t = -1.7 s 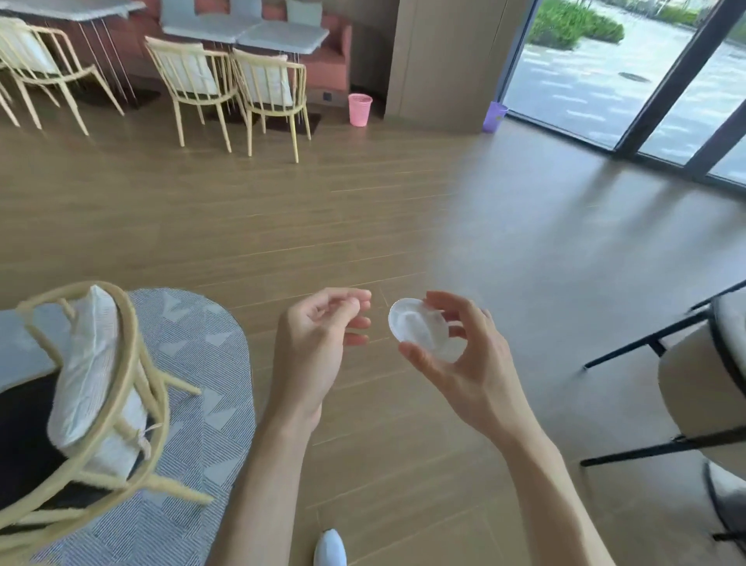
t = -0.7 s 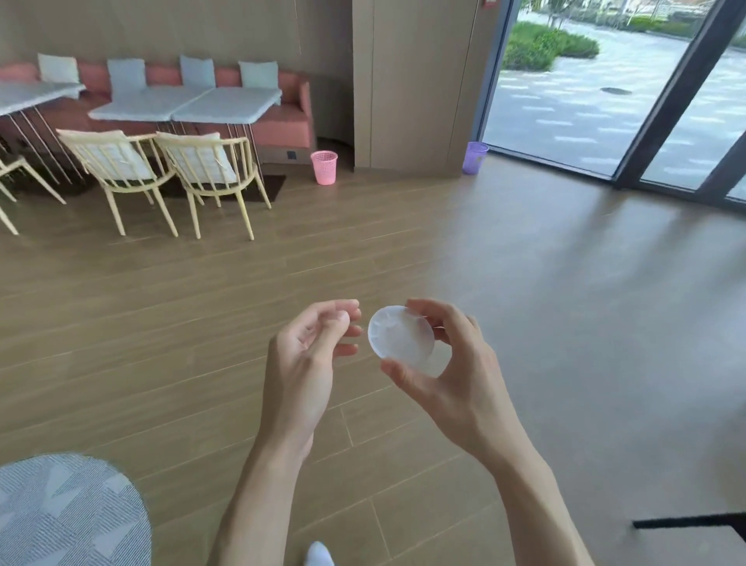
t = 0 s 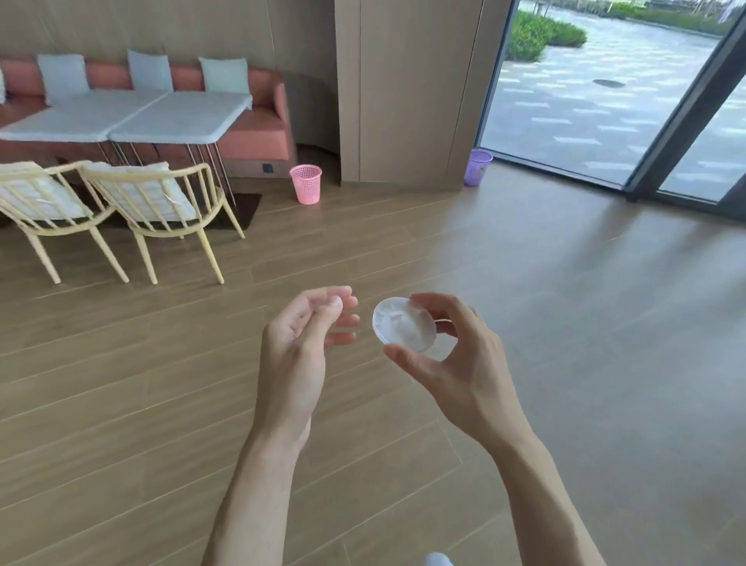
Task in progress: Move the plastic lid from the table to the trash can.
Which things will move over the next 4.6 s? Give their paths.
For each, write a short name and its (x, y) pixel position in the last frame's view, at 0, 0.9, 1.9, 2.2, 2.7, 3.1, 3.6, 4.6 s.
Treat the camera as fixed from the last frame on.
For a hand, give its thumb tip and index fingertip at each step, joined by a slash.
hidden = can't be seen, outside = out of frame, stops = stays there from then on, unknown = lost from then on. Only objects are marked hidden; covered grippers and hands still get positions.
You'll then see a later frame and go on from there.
round translucent plastic lid: (404, 326) (360, 132) (341, 65) (327, 58) (303, 62) (304, 80) (302, 133) hidden
left hand: (330, 303)/(352, 299) (336, 123)/(343, 118) (327, 61)/(331, 61) (315, 52)/(319, 51) (285, 58)/(287, 56) (276, 82)/(279, 81) (290, 126)/(291, 126) (261, 85)/(263, 84)
right hand: (385, 350)/(409, 302) (353, 140)/(360, 125) (337, 67)/(342, 62) (325, 61)/(327, 56) (301, 64)/(303, 60) (302, 81)/(305, 80) (301, 133)/(304, 132) (266, 82)/(264, 81)

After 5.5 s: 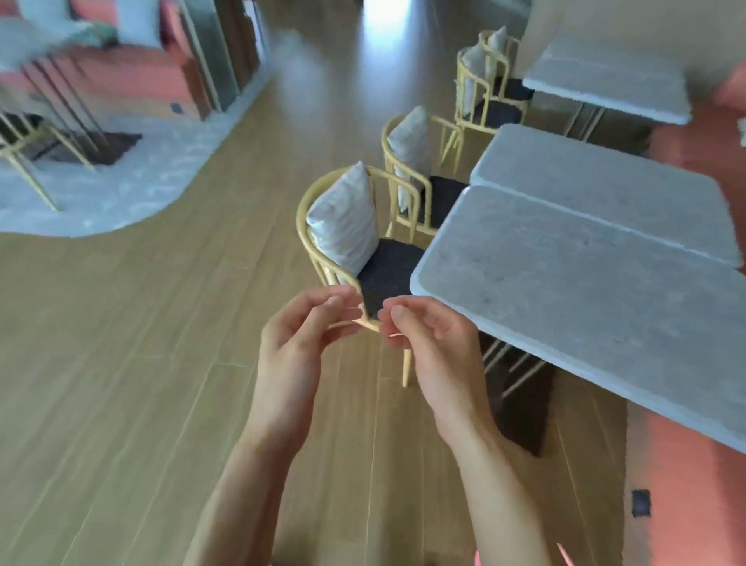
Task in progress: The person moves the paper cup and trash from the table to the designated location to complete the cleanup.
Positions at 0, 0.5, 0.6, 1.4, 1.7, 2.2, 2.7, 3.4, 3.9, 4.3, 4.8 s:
left hand: (336, 301)/(359, 295) outside outside outside outside outside outside outside outside outside outside
right hand: (393, 309)/(381, 309) outside outside outside outside outside outside outside outside outside outside

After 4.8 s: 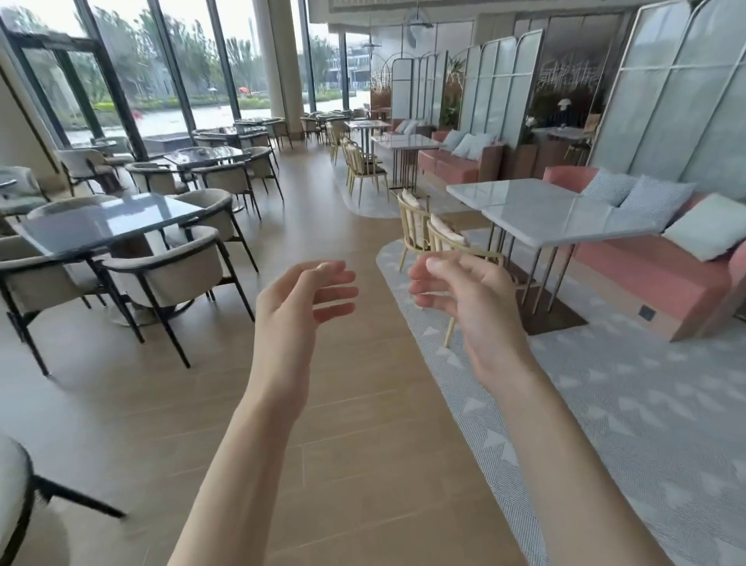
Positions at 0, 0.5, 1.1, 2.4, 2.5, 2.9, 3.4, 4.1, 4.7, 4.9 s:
left hand: (328, 275)/(347, 273) (346, 183)/(359, 180) (315, 136)/(323, 137) (308, 95)/(311, 94) (306, 90)/(309, 89) (311, 88)/(314, 90) (306, 87)/(309, 88) (299, 96)/(302, 95) stops
right hand: (432, 267)/(418, 271) (409, 183)/(402, 184) (363, 133)/(358, 134) (330, 97)/(327, 96) (328, 92)/(326, 92) (330, 91)/(329, 90) (325, 88)/(324, 88) (315, 96)/(314, 96) stops

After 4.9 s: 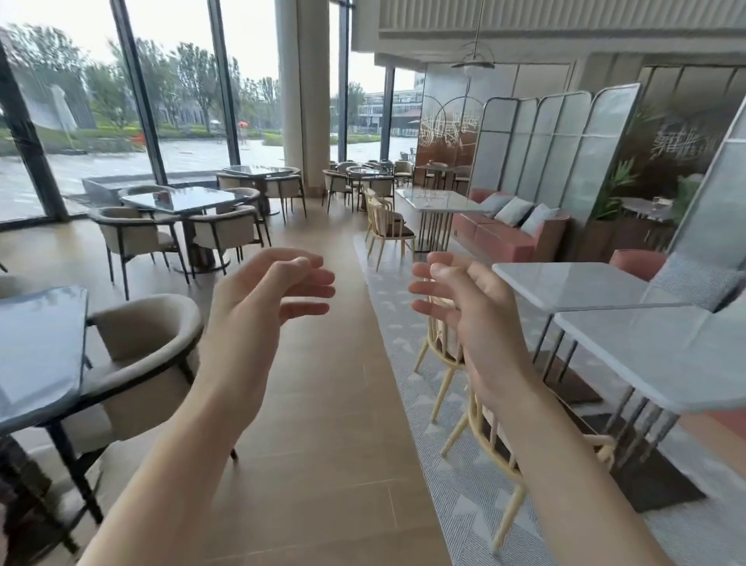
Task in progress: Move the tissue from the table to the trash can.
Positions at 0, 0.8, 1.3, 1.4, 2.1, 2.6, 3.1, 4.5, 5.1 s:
left hand: (299, 266)/(326, 266) (330, 171)/(337, 172) (325, 160)/(331, 160) (333, 160)/(338, 160) (375, 144)/(377, 145) (383, 140)/(386, 140) (408, 140)/(410, 140) (423, 192)/(424, 193) (427, 201)/(428, 199)
right hand: (435, 267)/(426, 260) (361, 175)/(357, 173) (346, 164)/(343, 162) (352, 165)/(349, 163) (387, 145)/(384, 144) (389, 142)/(387, 141) (414, 140)/(413, 141) (432, 191)/(432, 191) (429, 203)/(428, 204)

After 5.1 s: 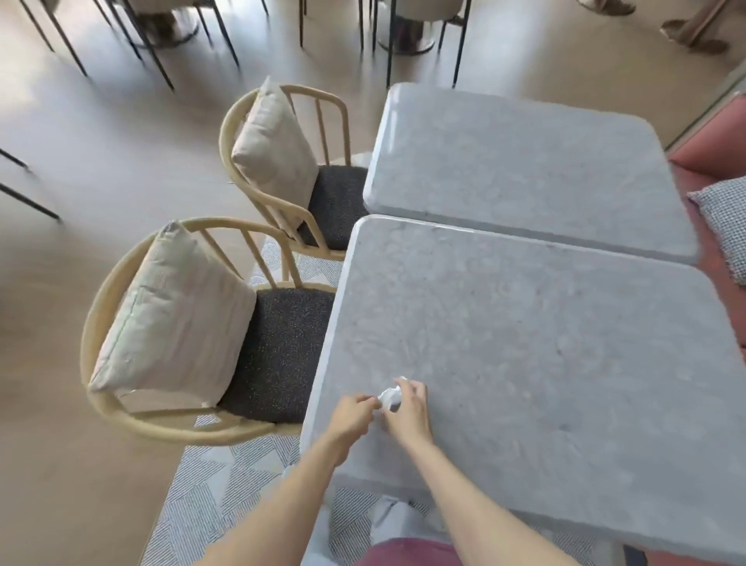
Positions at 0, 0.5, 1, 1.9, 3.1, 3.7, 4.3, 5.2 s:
crumpled white tissue: (390, 398) (364, 377) (156, 388) hidden hidden hidden hidden hidden
left hand: (375, 408)/(384, 409) (354, 380)/(367, 377) (104, 403)/(125, 389) unknown
right hand: (386, 413)/(394, 386) (358, 380)/(356, 372) (134, 398)/(131, 380) unknown

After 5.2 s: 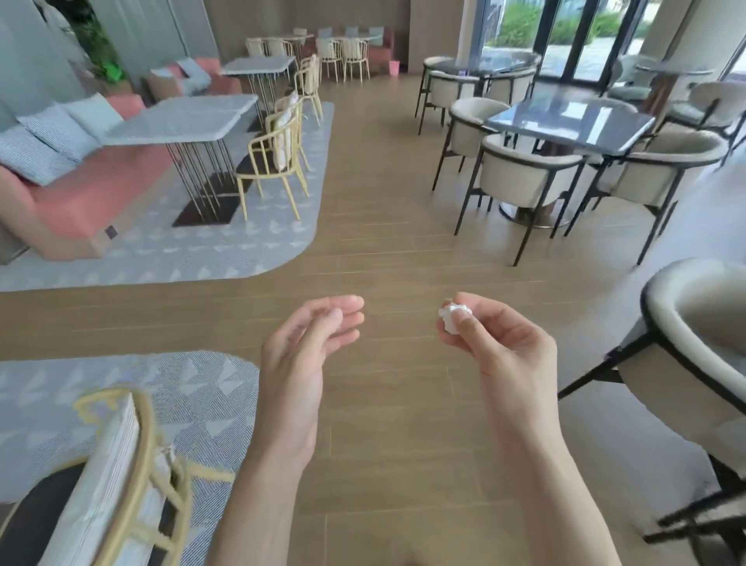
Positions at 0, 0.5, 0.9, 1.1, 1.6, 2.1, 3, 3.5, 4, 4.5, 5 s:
crumpled white tissue: (453, 316) (408, 194) (366, 127) (367, 117) (376, 77) (359, 71) (358, 39) (355, 46) (357, 36) (369, 24) (373, 29)
left hand: (338, 313)/(357, 309) (331, 190)/(343, 188) (315, 115)/(324, 115) (332, 109)/(339, 107) (341, 68)/(349, 67) (333, 63)/(338, 64) (343, 33)/(347, 32) (342, 39)/(346, 37) (344, 30)/(347, 31) (358, 22)/(360, 21) (365, 26)/(367, 26)
right hand: (456, 309)/(450, 308) (408, 193)/(406, 191) (366, 127)/(364, 124) (367, 117)/(366, 114) (376, 76)/(376, 74) (359, 70)/(359, 69) (358, 38)/(358, 38) (355, 45)/(355, 45) (357, 35)/(357, 35) (369, 24)/(369, 24) (374, 29)/(373, 28)

